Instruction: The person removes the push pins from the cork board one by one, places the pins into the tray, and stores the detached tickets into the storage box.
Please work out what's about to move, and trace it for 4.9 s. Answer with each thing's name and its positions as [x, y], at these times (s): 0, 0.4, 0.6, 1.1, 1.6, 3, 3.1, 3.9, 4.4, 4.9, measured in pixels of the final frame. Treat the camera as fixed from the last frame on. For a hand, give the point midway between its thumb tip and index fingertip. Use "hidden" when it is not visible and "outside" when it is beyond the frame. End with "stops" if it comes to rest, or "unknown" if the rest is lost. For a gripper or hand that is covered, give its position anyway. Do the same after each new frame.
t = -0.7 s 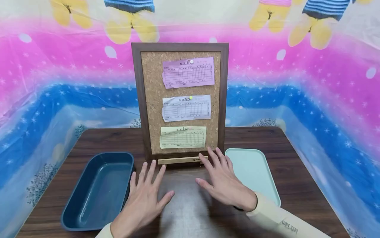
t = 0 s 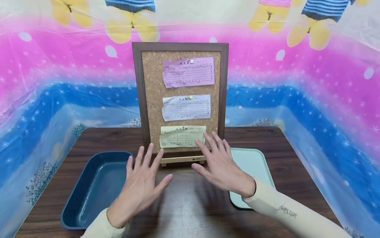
right hand: [191, 151] [193, 138] [195, 132] [196, 118] [192, 113] [186, 90] [185, 88] [191, 76] [190, 68] [189, 65]

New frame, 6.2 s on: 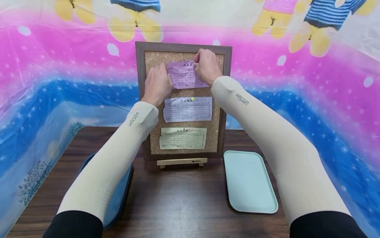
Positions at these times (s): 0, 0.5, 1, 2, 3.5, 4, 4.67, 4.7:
pink paper ticket: [191, 75] [191, 75] [190, 75] [186, 74] [172, 75] [167, 75] [153, 81] [153, 80]
left hand: [166, 73] [167, 72] [167, 72] [161, 72] [145, 73] [140, 75] [127, 80] [126, 81]
right hand: [192, 66] [193, 67] [192, 68] [189, 71] [208, 74] [215, 79] [225, 90] [225, 91]

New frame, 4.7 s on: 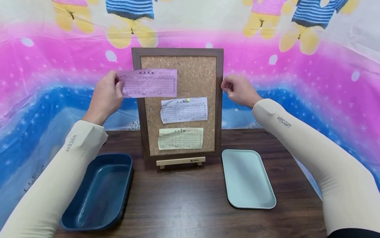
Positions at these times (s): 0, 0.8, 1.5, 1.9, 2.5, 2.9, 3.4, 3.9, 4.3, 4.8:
pink paper ticket: [148, 83] [127, 101] [116, 118] [112, 125] [109, 142] [107, 151] [105, 160] [105, 164] [104, 168] [107, 181]
left hand: [123, 85] [102, 103] [91, 120] [86, 129] [85, 147] [84, 155] [81, 161] [86, 172] [88, 182] [97, 194]
right hand: [218, 91] [225, 108] [225, 121] [227, 125] [227, 134] [225, 137] [225, 140] [228, 142] [227, 144] [228, 156]

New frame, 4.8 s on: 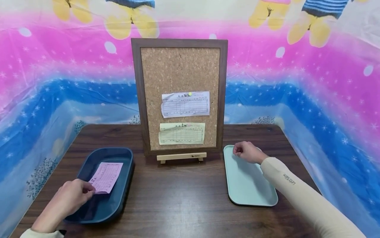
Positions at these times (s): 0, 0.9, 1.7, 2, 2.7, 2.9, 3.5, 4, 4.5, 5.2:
left hand: [96, 190] [105, 194] [109, 183] [111, 170] [130, 142] [133, 138] [141, 132] [146, 128] [152, 120] [157, 108]
right hand: [230, 153] [227, 159] [225, 154] [222, 149] [217, 136] [215, 135] [210, 130] [206, 127] [202, 120] [193, 103]

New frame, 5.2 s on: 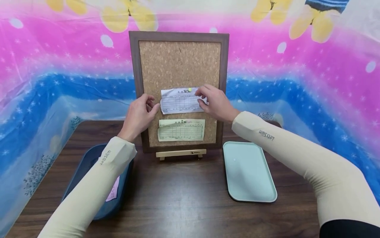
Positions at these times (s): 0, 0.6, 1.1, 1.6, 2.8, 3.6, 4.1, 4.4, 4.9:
white paper ticket: [185, 100] [186, 101] [186, 101] [186, 101] [186, 101] [180, 102] [169, 104] [162, 104] [152, 108]
left hand: [156, 104] [160, 98] [161, 96] [161, 96] [162, 95] [154, 93] [144, 94] [135, 94] [127, 97]
right hand: [193, 100] [188, 92] [186, 92] [186, 92] [186, 93] [191, 92] [201, 94] [204, 96] [215, 97]

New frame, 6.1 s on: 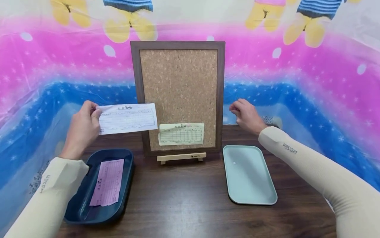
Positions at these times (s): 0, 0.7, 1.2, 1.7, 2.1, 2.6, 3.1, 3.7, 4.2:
white paper ticket: [127, 118] [101, 137] [96, 147] [97, 163] [101, 173] [104, 174] [108, 178] [113, 182] [113, 182]
left hand: [100, 110] [75, 128] [71, 139] [76, 153] [79, 162] [83, 172] [92, 188] [102, 182] [117, 165]
right hand: [226, 112] [230, 121] [229, 131] [230, 140] [230, 147] [231, 150] [231, 155] [232, 158] [227, 154]

